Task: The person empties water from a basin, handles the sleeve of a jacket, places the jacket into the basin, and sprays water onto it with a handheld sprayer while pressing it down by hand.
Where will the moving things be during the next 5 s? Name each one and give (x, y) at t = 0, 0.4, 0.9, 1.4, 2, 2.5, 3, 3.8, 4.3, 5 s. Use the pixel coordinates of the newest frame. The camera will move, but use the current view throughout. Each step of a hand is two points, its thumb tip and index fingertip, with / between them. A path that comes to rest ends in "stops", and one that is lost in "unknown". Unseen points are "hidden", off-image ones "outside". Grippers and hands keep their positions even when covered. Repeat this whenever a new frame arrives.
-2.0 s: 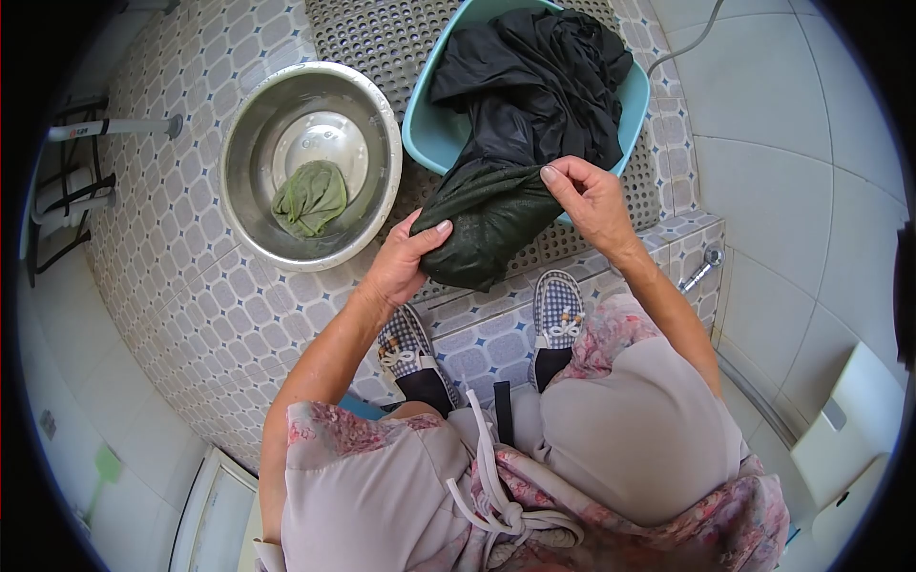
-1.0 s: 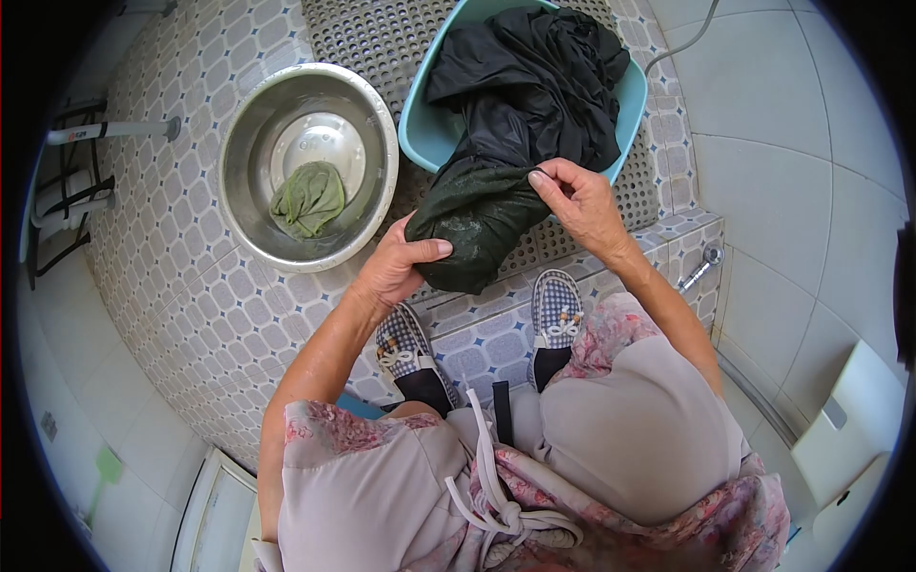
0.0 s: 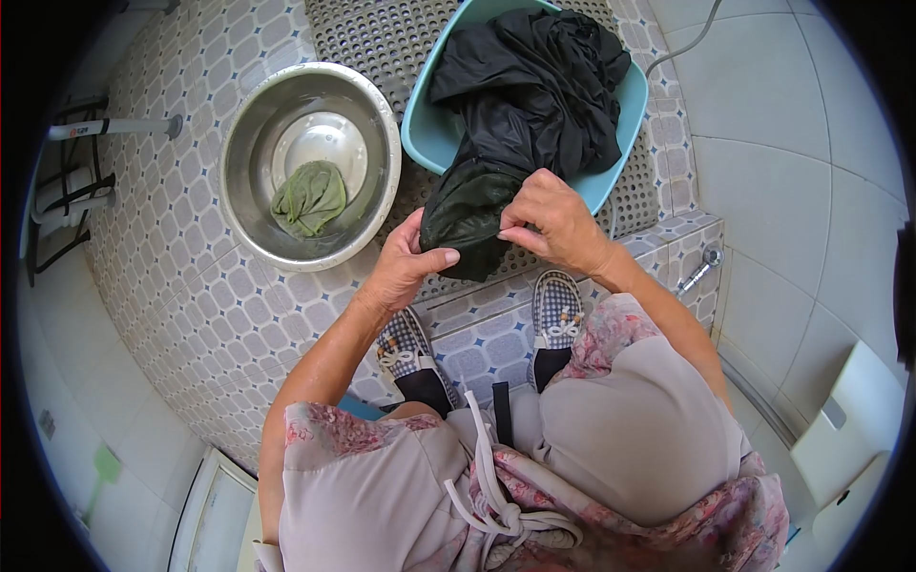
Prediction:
left hand: (458, 256)/(452, 204) (424, 220)/(442, 204) (413, 205)/(441, 201) (437, 220)/(458, 214) (440, 221)/(453, 214) (441, 224)/(452, 214) (450, 232)/(456, 217) (451, 238)/(428, 208) (447, 236)/(430, 194) (440, 230)/(415, 198)
right hand: (509, 236)/(517, 224) (528, 229)/(532, 221) (537, 224)/(537, 216) (498, 245)/(505, 215) (519, 241)/(533, 233) (523, 246)/(533, 233) (525, 246)/(531, 232) (491, 274)/(483, 263) (708, 218)/(710, 206) (679, 283)/(688, 283)

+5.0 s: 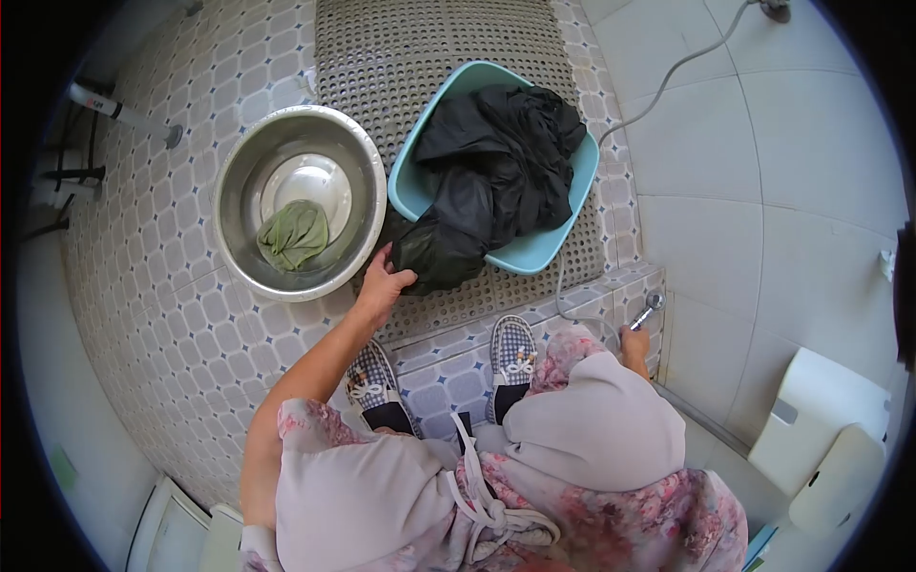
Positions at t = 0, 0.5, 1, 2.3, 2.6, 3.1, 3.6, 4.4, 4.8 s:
black jacket: (490, 179) (489, 176) (485, 162) stops
chrome handheld sprayer: (647, 310) (659, 289) (543, 192) (509, 218) (501, 218) (483, 238) (476, 238) (475, 228) (444, 219)
left hand: (414, 273)/(392, 244) (412, 280)/(383, 257) (544, 263)/(511, 264) (542, 227)/(541, 237) (532, 225)/(533, 235) (509, 241)/(514, 249) (501, 242)/(508, 250) (434, 248)/(498, 233) (406, 253)/(389, 249)
right hand: (624, 327)/(633, 327) (645, 314)/(654, 309) (570, 234)/(583, 212) unknown

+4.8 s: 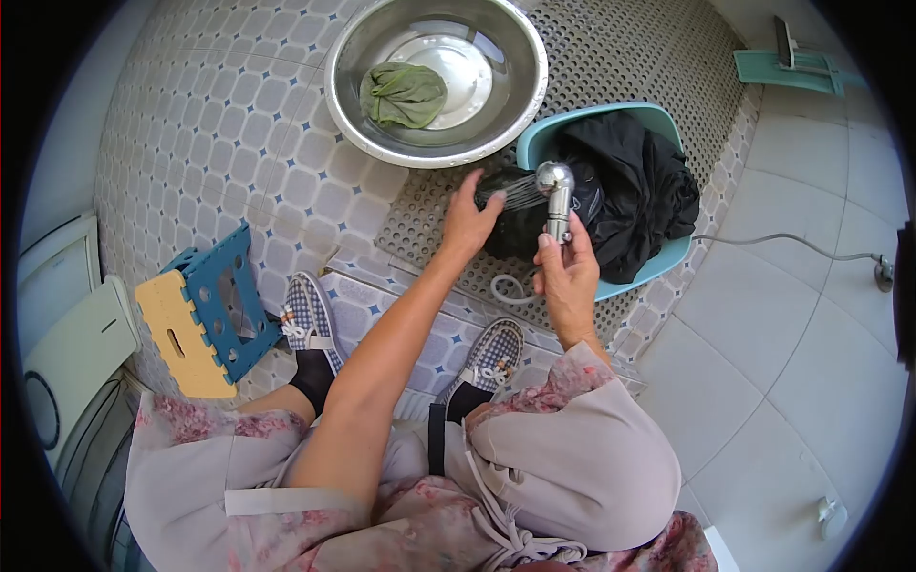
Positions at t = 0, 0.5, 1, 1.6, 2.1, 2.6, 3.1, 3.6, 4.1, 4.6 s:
chrome handheld sprayer: (557, 196) (541, 204) (541, 222) (560, 241) (587, 222) (570, 233) (573, 235) (545, 227) (609, 219) (598, 232)
left hand: (493, 194)/(478, 178) (508, 195)/(504, 183) (516, 228)/(494, 183) (489, 265)/(482, 237) (484, 225)/(475, 213) (494, 194)/(495, 193) (491, 195)/(498, 201) (507, 188)/(507, 197) (467, 213)/(480, 204) (472, 234)/(478, 211)
right hand: (545, 236)/(564, 210) (531, 248)/(556, 216) (537, 273)/(554, 239) (560, 292)/(575, 254) (577, 272)/(596, 238) (563, 281)/(579, 246) (563, 285)/(582, 249) (537, 279)/(556, 244) (591, 264)/(610, 239) (585, 279)/(604, 248)

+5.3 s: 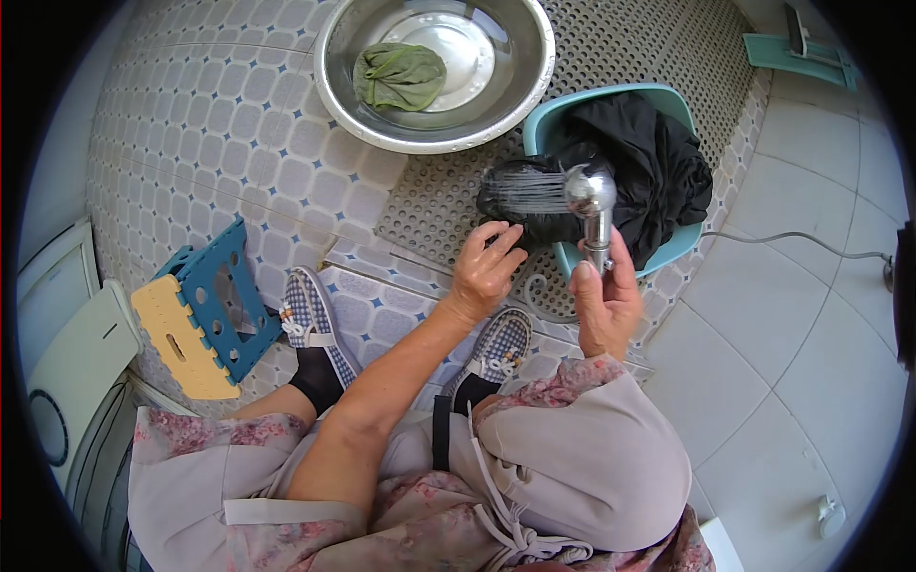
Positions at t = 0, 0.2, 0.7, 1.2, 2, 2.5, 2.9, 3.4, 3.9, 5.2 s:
black jacket: (615, 164) (615, 164) (615, 164) (622, 178) (653, 194) (632, 187) (671, 194) (675, 204) (728, 266) (664, 218)
chrome handheld sprayer: (593, 207) (560, 213) (546, 201) (544, 226) (707, 233) (723, 217) (707, 261) (723, 282) (726, 304) (751, 285)
left hand: (504, 263)/(520, 252) (508, 260)/(516, 247) (510, 256)/(519, 244) (528, 208)/(510, 190) (533, 219)/(533, 202) (524, 212)/(523, 180) (590, 249)/(602, 168) (586, 245)/(588, 208) (609, 247)/(611, 224) (630, 191)/(659, 141)
right hand: (578, 267)/(605, 227) (560, 269)/(584, 229) (547, 256)/(570, 213) (545, 279)/(564, 235) (680, 267)/(696, 252) (699, 246)/(715, 236) (682, 289)/(696, 277) (702, 309)/(713, 296) (708, 324)/(713, 311) (728, 305)/(737, 294)

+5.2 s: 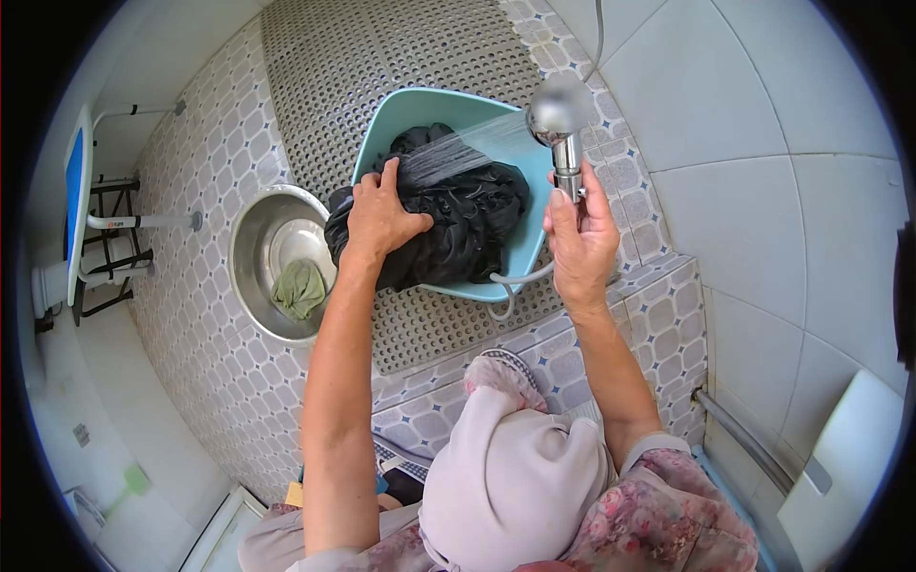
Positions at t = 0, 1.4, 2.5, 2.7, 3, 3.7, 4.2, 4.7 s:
black jacket: (437, 212) (428, 209) (443, 202) (448, 206) (446, 201) (382, 143) (442, 199) (435, 196)
chrome handheld sprayer: (561, 136) (537, 109) (558, 130) (586, 144) (614, 153) (622, 150) (614, 139) (597, 136)
left hand: (417, 219)/(393, 162) (442, 266)/(416, 195) (437, 200)/(411, 157) (434, 207)/(415, 176) (418, 223)/(408, 191) (303, 203)/(273, 154) (436, 258)/(465, 219) (437, 259)/(465, 226)
right hand: (552, 194)/(572, 158) (533, 148)/(552, 126) (552, 168)/(561, 147) (585, 180)/(595, 162) (612, 189)/(621, 169) (623, 194)/(629, 167) (614, 180)/(620, 159) (590, 181)/(607, 157)

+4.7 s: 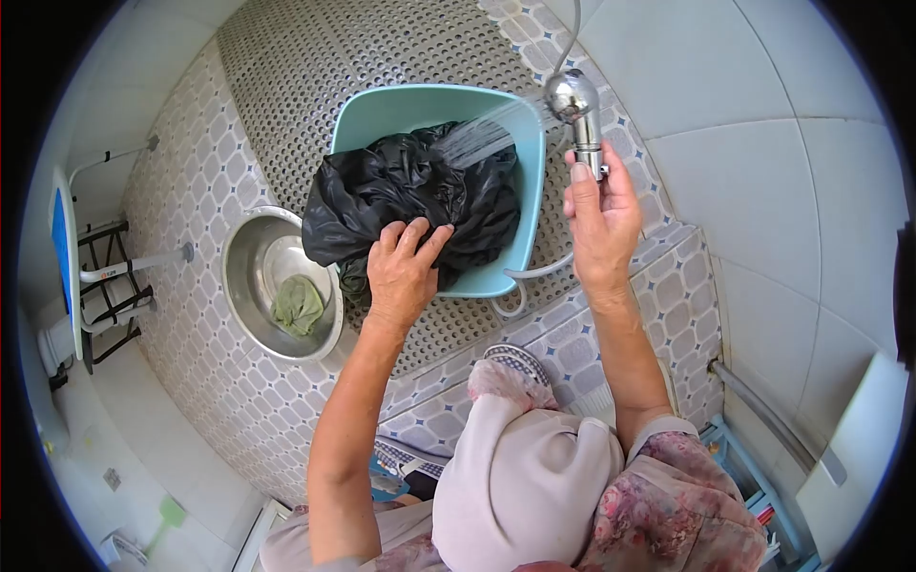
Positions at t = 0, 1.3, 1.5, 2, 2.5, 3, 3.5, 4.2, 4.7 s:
black jacket: (412, 200) (384, 203) (382, 199) (379, 205) (403, 203) (408, 201) (412, 197) (432, 222) (310, 202)
chrome handheld sprayer: (578, 114) (383, 97) (411, 76) (367, 112) (494, 79) (573, 124) (578, 133) (641, 144) (653, 131)
left hand: (424, 265)/(448, 229) (430, 263)/(444, 225) (430, 265)/(441, 220) (430, 258)/(439, 223) (427, 256)/(434, 220) (433, 251)/(418, 179) (422, 239)/(430, 201) (406, 235)/(380, 216) (214, 254)/(220, 227)
right hand: (577, 168)/(593, 136) (405, 143)/(416, 106) (417, 122)/(432, 89) (399, 154)/(394, 122) (507, 133)/(521, 97) (579, 175)/(589, 143) (584, 181)/(591, 152) (642, 185)/(643, 163) (657, 179)/(654, 152)

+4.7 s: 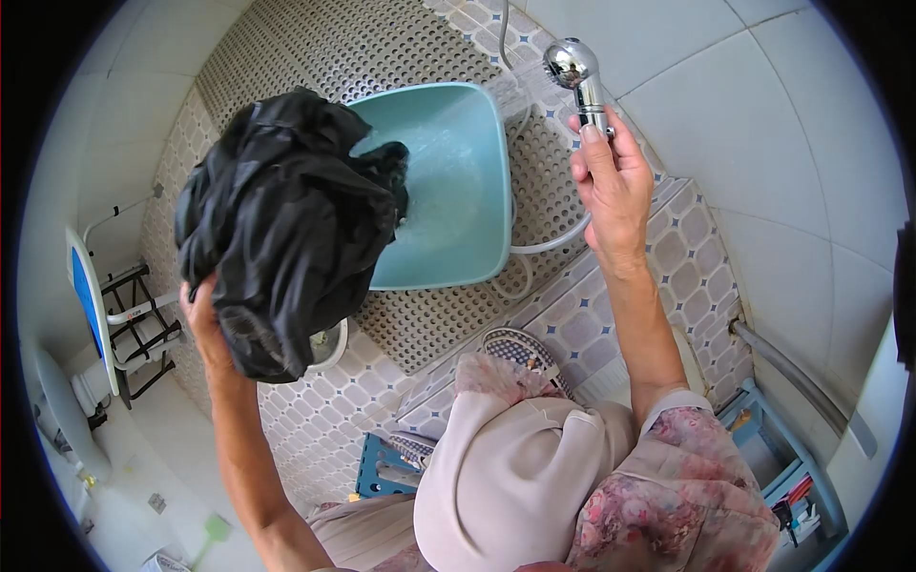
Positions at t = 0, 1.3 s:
black jacket: (283, 222) (386, 216)
chrome handheld sprayer: (580, 80) (502, 96)
left hand: (208, 279)/(212, 256) (331, 248)/(346, 240)
right hand: (592, 127)/(591, 102) (511, 137)/(525, 115)

